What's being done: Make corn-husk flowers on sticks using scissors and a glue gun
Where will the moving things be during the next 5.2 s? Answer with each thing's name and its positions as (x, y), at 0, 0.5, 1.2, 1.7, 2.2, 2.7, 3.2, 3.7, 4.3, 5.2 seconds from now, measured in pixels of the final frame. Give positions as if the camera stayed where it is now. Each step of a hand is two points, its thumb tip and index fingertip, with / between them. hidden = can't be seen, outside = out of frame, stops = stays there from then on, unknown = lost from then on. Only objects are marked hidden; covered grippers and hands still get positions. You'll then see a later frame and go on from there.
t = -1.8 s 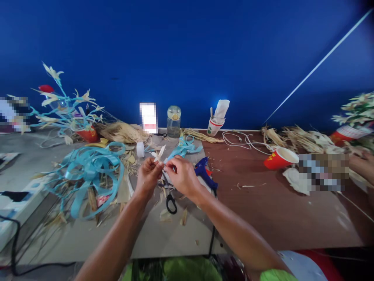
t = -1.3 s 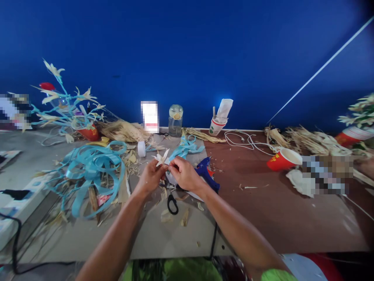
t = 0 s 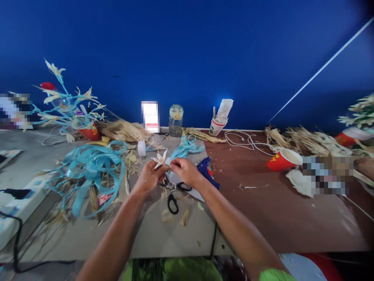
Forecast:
blue glue gun: (207, 172) (203, 168) (213, 164) (195, 175) (193, 179) (191, 180) stops
right hand: (170, 166)/(171, 170) (195, 168)/(195, 162) (213, 171)/(213, 169) (193, 189)/(187, 180) (192, 190)/(187, 188) stops

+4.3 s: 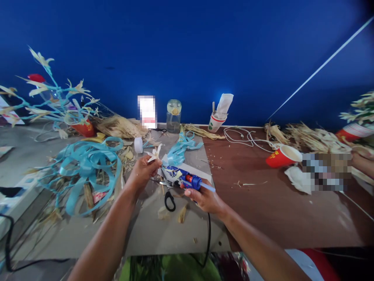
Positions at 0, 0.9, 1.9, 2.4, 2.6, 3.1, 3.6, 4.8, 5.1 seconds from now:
small white corn-husk flower: (155, 155) (155, 155) (157, 155) (162, 156) stops
blue glue gun: (185, 178) (186, 177) (208, 181) (211, 185) stops
left hand: (163, 161)/(158, 166) (163, 162)/(158, 165) (165, 161)/(158, 165) (168, 163)/(161, 165) (169, 164)/(162, 165) (171, 164)/(165, 163) (170, 163)/(169, 167) (170, 161)/(169, 166) (174, 167)/(174, 160)
right hand: (184, 191)/(183, 188) (186, 189)/(184, 186) (211, 190)/(213, 181) (163, 178)/(168, 172) (165, 176)/(169, 167) (172, 170)/(171, 168) (173, 169)/(171, 170) (174, 172)/(169, 169) (179, 163)/(176, 166)

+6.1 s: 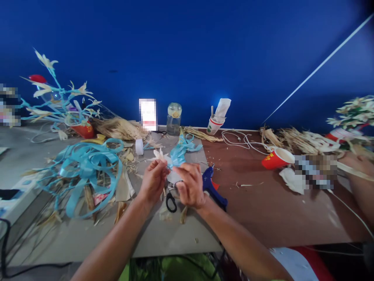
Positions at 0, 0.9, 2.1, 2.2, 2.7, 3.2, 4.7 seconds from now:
small white corn-husk flower: (160, 156) (166, 160) (164, 159) (167, 160) (170, 155) (194, 133) (165, 123)
left hand: (168, 160)/(163, 166) (174, 165)/(170, 168) (173, 165)/(169, 168) (174, 165)/(173, 168) (172, 164)/(170, 166) (156, 156)/(155, 155) (139, 151)/(136, 145)
right hand: (178, 180)/(173, 168) (170, 174)/(173, 177) (186, 157)/(182, 159) (178, 162)/(177, 164) (169, 160)/(175, 161) (191, 136)/(193, 137) (164, 127)/(166, 130)

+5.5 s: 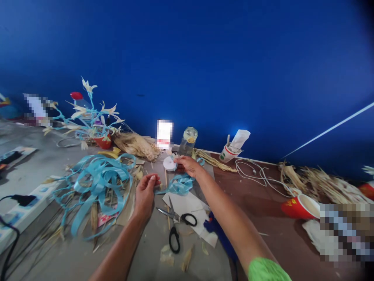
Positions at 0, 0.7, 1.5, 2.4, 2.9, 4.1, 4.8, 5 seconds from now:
small white corn-husk flower: (174, 158) (179, 148) (172, 151) (174, 150) stops
broad pale corn husk piece: (126, 211) (126, 211) (126, 211) (126, 211) (126, 211) (130, 209) (174, 184) (177, 180)
left hand: (156, 176)/(157, 176) (159, 177)/(162, 180) (161, 178)/(163, 183) (163, 181)/(162, 182) (157, 181)/(157, 177) unknown
right hand: (173, 160)/(176, 161) (181, 150)/(180, 151) (175, 155)/(173, 153) (173, 176)/(174, 181) (167, 195)/(166, 195) (128, 191)/(134, 189) (181, 176)/(182, 158) (183, 178)/(185, 161)

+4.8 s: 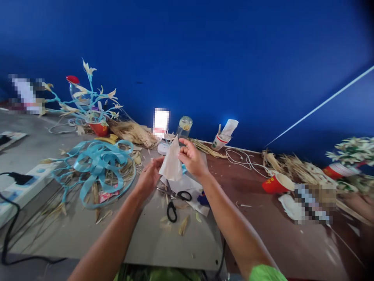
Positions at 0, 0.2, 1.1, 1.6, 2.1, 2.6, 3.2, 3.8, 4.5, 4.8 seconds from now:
black-handled scissors: (173, 200) (173, 200) (173, 200) (173, 200) (173, 200) (172, 199) (179, 192) (186, 163) stops
broad pale corn husk piece: (171, 162) (174, 160) (178, 165) (177, 167) (160, 152) (161, 154) (161, 154) (173, 161) (172, 163) (172, 164)
left hand: (158, 160)/(169, 160) (170, 169)/(175, 165) (168, 164)/(167, 165) (174, 172)/(175, 168) (162, 161)/(160, 158) (162, 162)/(160, 160) (161, 161)/(160, 158) (170, 167)/(167, 165) (170, 165)/(170, 162) (168, 165)/(168, 163)
right hand: (178, 153)/(178, 140) (179, 157)/(181, 144) (183, 159)/(181, 165) (182, 161)/(183, 168) (185, 164)/(185, 174) (176, 208)/(178, 196) (187, 202)/(185, 196) (180, 159)/(186, 156) (177, 164)/(181, 158) (179, 163)/(182, 159)

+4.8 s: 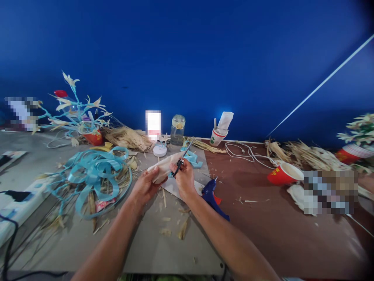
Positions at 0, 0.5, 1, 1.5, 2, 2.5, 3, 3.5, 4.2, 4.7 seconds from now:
black-handled scissors: (180, 162) (180, 162) (183, 161) (183, 162) (183, 162) (172, 170) (167, 174) (162, 177) stops
broad pale corn husk piece: (165, 166) (164, 166) (166, 165) (165, 163) (165, 165) (153, 157) stops
left hand: (160, 168)/(162, 165) (158, 165)/(159, 164) (166, 173)/(165, 165) (160, 168)/(159, 164) (163, 170)/(161, 164) (151, 164)/(147, 162) (152, 164)/(149, 162) stops
right hand: (171, 164)/(176, 160) (172, 164)/(176, 160) (175, 162)/(179, 159) (175, 162)/(179, 161) (174, 162)/(179, 160) (163, 172)/(165, 169) unknown

